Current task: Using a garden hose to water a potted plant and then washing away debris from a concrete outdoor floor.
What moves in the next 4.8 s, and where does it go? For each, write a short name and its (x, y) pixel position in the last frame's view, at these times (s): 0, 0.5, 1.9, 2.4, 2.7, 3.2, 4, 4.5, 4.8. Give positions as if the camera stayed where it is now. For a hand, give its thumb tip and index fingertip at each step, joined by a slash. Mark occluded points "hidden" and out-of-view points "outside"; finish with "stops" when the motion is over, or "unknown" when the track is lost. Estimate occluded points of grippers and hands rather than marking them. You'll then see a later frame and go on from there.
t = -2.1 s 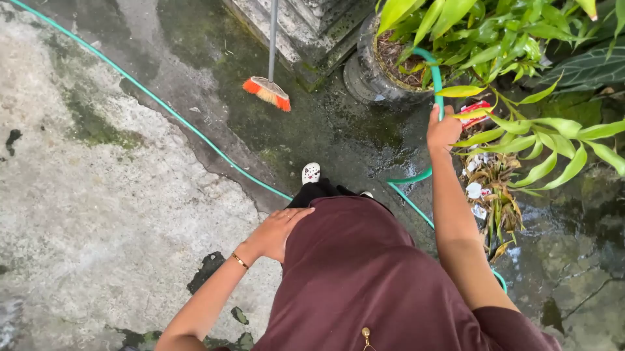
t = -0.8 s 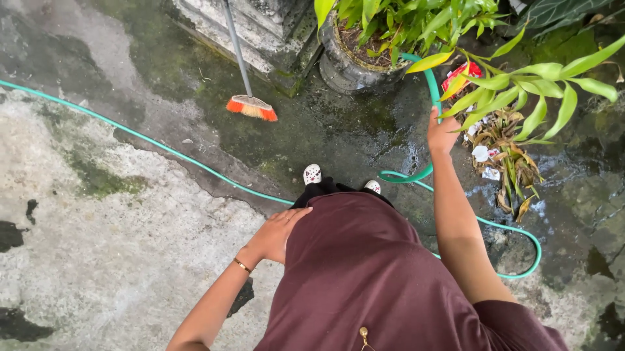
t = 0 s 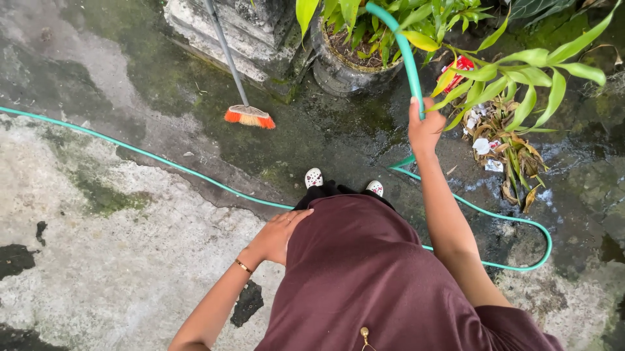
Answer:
green garden hose: (417, 92) (433, 85) (428, 97) (424, 90) (423, 88) (424, 90) (420, 95) stops
right hand: (416, 100)/(415, 107) (432, 92)/(428, 100) (428, 107)/(428, 114) (425, 100)/(425, 110) (424, 98)/(424, 107) (425, 100)/(426, 110) (421, 104)/(421, 115) stops

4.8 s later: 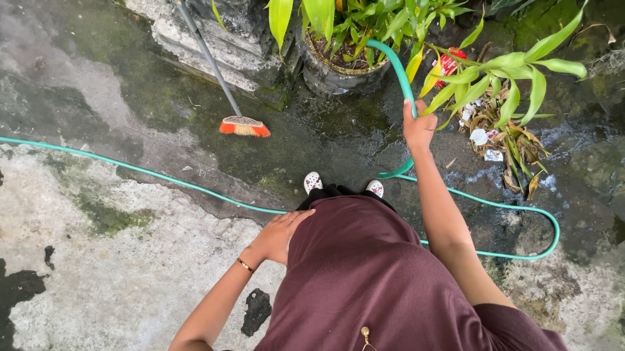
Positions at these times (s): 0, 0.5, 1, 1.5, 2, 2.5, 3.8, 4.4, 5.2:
green garden hose: (407, 93) (412, 90) (409, 90) (396, 93) (386, 91) (376, 100) (387, 78) stops
left hand: (302, 268)/(313, 211) (301, 268)/(313, 211) (301, 267)/(312, 212) (312, 206)/(322, 182) (387, 149)/(385, 136) (382, 148)/(385, 154) (376, 134)/(377, 142) stops
right hand: (409, 102)/(411, 114) (413, 100)/(415, 110) (410, 100)/(410, 107) (396, 104)/(393, 114) (385, 105)/(381, 116) (373, 112)/(369, 124) (381, 91)/(373, 102) stops

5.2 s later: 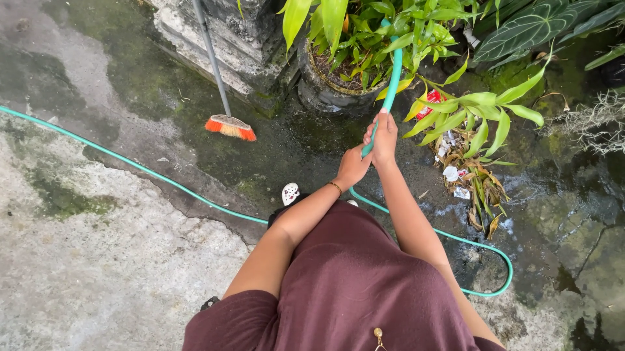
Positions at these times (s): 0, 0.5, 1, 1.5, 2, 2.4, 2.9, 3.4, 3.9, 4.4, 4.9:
green garden hose: (389, 101) (384, 102) (417, 83) (615, 82) (564, 91) (526, 93) (624, 63) outside (613, 65) (585, 85) (583, 96)
left hand: (372, 152)/(372, 160) (373, 152)/(372, 163) (407, 159)/(402, 147) (306, 41)/(298, 23) (338, 7)/outside (333, 12)/outside (291, 54)/(283, 50) (239, 157)/(240, 158) (215, 182)/(217, 180) (227, 180)/(232, 184) (226, 178)/(230, 187)
right hand: (383, 110)/(374, 121) (382, 110)/(372, 123) (415, 97)/(405, 107) (614, 92)/(578, 125) (567, 105)/(544, 137) (528, 106)/(513, 137) (624, 72)/(595, 108) outside (607, 78)/(588, 106) (581, 95)/(567, 123) (578, 106)/(565, 134)

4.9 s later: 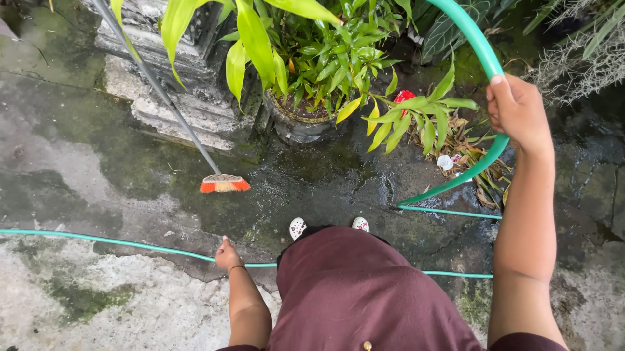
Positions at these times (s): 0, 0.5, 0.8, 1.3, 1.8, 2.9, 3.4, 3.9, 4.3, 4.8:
green garden hose: (493, 69) (497, 95) (483, 122) (444, 138) (442, 143) (436, 147) (447, 123) (453, 96) (458, 77) (460, 92)
left hand: (222, 234)/(229, 241) (231, 222)/(237, 230) (239, 218)/(247, 224) (260, 215)/(266, 218) (268, 223)/(275, 223) (302, 209)/(302, 212) (378, 146)/(375, 141) (329, 182)/(330, 179) (303, 240)/(300, 242) (314, 243)/(307, 247)
right hand: (494, 78)/(493, 105) (499, 107)/(497, 130) (484, 133)/(481, 151) (443, 145)/(435, 155) (441, 150)/(433, 162) (436, 153)/(428, 165) (450, 128)/(443, 142) (453, 102)/(445, 116) (459, 82)/(451, 97) (462, 98)/(456, 107)

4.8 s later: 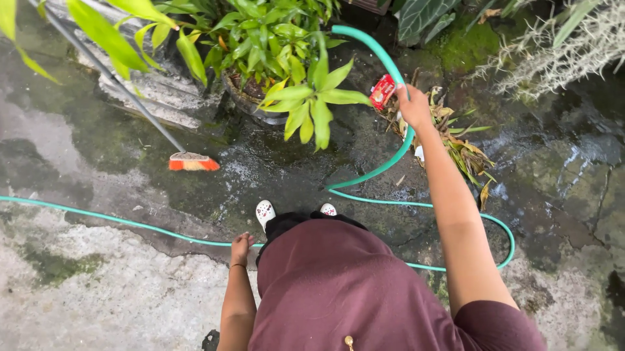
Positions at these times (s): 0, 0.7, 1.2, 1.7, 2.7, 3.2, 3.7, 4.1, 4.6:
green garden hose: (397, 79) (593, 105) (602, 114) (620, 114) (610, 120) outside (580, 222) outside outside
left hand: (250, 228)/(247, 231) (270, 218)/(271, 219) (271, 216)/(272, 216) (266, 228)/(268, 230) (268, 224)/(269, 226) (272, 223)/(274, 222) (321, 182)/(321, 177) (461, 96)/(459, 75) (542, 33)/outside
right hand: (398, 85)/(394, 95) (592, 113)/(566, 128) (602, 122)/(573, 137) (619, 123)/(589, 137) (614, 127)/(584, 142) outside/(615, 158) outside outside outside

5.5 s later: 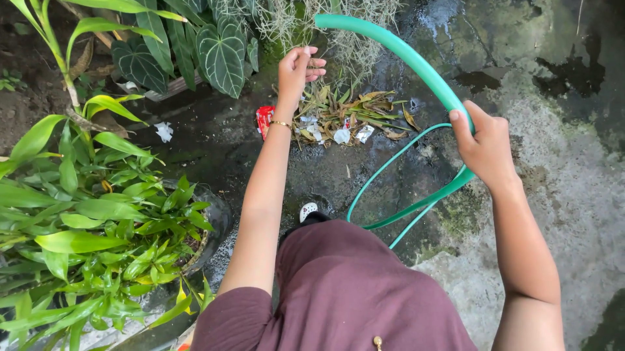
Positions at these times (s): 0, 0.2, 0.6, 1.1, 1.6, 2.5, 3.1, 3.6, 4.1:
green garden hose: (453, 103) (447, 112) (433, 122) (422, 124) (437, 168) (493, 126) (519, 137) (549, 149) (483, 177)
left hand: (308, 50)/(317, 50) (307, 50)/(316, 50) (312, 51)/(320, 52) (305, 55)/(312, 53) (296, 86)/(287, 72) (263, 103)/(253, 100) (273, 4)/outside (234, 47)/(246, 43) (276, 119)/(284, 120)
right hand: (455, 112)/(470, 132) (449, 120)/(463, 139) (434, 131)/(450, 146) (422, 130)/(433, 147) (437, 170)/(439, 179) (495, 133)/(488, 149) unknown

